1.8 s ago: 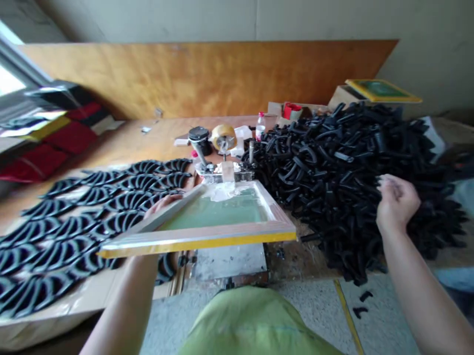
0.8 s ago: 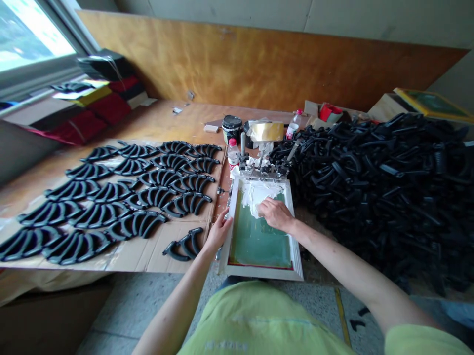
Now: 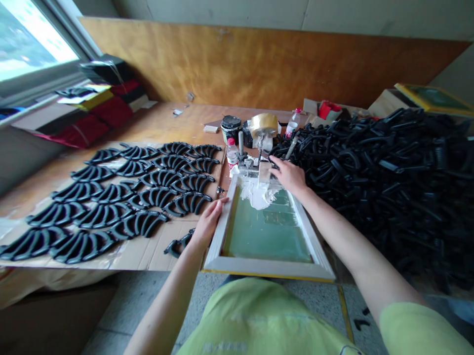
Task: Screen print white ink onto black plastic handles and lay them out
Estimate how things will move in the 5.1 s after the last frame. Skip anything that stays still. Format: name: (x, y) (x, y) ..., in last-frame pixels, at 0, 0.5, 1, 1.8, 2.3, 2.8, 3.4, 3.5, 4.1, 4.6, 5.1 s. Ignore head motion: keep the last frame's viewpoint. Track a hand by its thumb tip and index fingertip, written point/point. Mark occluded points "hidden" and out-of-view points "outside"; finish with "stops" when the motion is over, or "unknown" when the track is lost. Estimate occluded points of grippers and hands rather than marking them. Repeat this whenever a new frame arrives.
screen printing frame with green mesh: (265, 225) (279, 183) (279, 183) (279, 183) (271, 215) (261, 225) (261, 225) (262, 225) (290, 169) stops
small ink-covered squeegee: hidden hidden hidden hidden hidden (260, 194) (264, 204) (261, 186) hidden hidden hidden
black plastic handle: hidden (262, 203) (173, 266) (175, 240) (171, 246) (171, 246) (171, 246) (171, 246) (171, 246) hidden hidden
black plastic handle: hidden hidden hidden (258, 206) hidden hidden hidden hidden (264, 207) (165, 245) (155, 249)
left hand: (223, 202)/(228, 199) (241, 205)/(247, 209) (171, 260)/(177, 267) (183, 232)/(180, 244) (213, 191)/(226, 194) (231, 224)/(228, 216) (230, 223)/(227, 215) (229, 222)/(226, 213) (221, 184)/(229, 182) (174, 246)/(183, 253) (169, 253)/(169, 250)
right hand: (274, 171)/(274, 159) (264, 215)/(263, 212) (333, 211)/(329, 211) (266, 212)/(260, 210) unknown

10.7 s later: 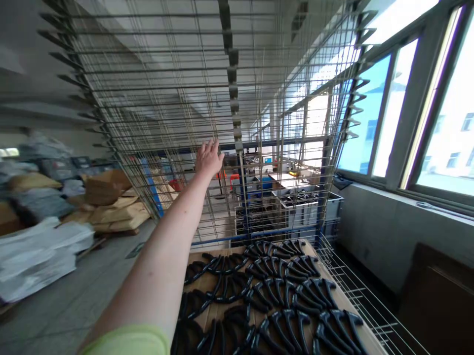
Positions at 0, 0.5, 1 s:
hinged wire drying rack shelf: (233, 138) (246, 180) outside
left hand: (224, 155)/(217, 142) (219, 168)/(206, 164) outside

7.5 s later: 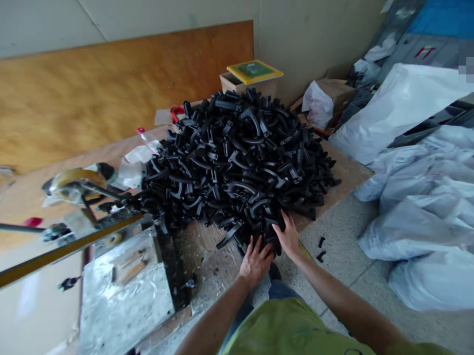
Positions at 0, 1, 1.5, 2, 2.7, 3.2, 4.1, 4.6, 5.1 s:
large pile of black plastic handles: (241, 163) (240, 166) (248, 162) (247, 162) (246, 170) (250, 168) (247, 167) (263, 164) (263, 164)
left hand: (269, 263)/(274, 254) (269, 256)/(270, 237) (246, 239)/(243, 226) (212, 224)/(213, 217) (243, 189)/(231, 182) (240, 197)/(239, 184) (263, 197)/(260, 183) (266, 201)/(263, 184) unknown
right hand: (275, 223)/(282, 211) (274, 244)/(269, 225) (266, 238)/(256, 229) (238, 250)/(234, 236) (255, 180)/(246, 165) (267, 182)/(259, 163) (270, 178)/(265, 164) (400, 306)/(394, 301) outside

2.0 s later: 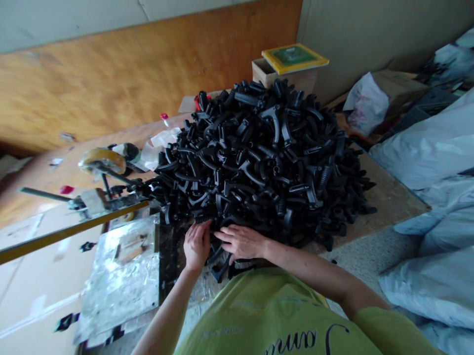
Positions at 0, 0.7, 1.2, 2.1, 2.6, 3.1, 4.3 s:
large pile of black plastic handles: (259, 168) (257, 177) (260, 178) (256, 176) (276, 177) (276, 177) hidden
left hand: (208, 231)/(210, 223) (249, 199)/(237, 188) (241, 210)/(243, 195) (269, 212)/(269, 196) (271, 220)/(271, 200) unknown
right hand: (228, 267)/(229, 248) (263, 193)/(256, 174) (276, 200)/(271, 176) (281, 194)/(278, 177) outside outside outside

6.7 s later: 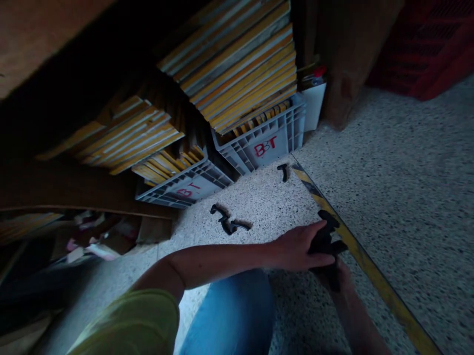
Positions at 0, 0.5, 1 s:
bunch of black plastic handles: (327, 247) (317, 252) (309, 256)
black plastic handle: (241, 225) (240, 225) (227, 218)
left hand: (335, 265)/(326, 221) (239, 229)/(230, 218) (224, 223)/(221, 220)

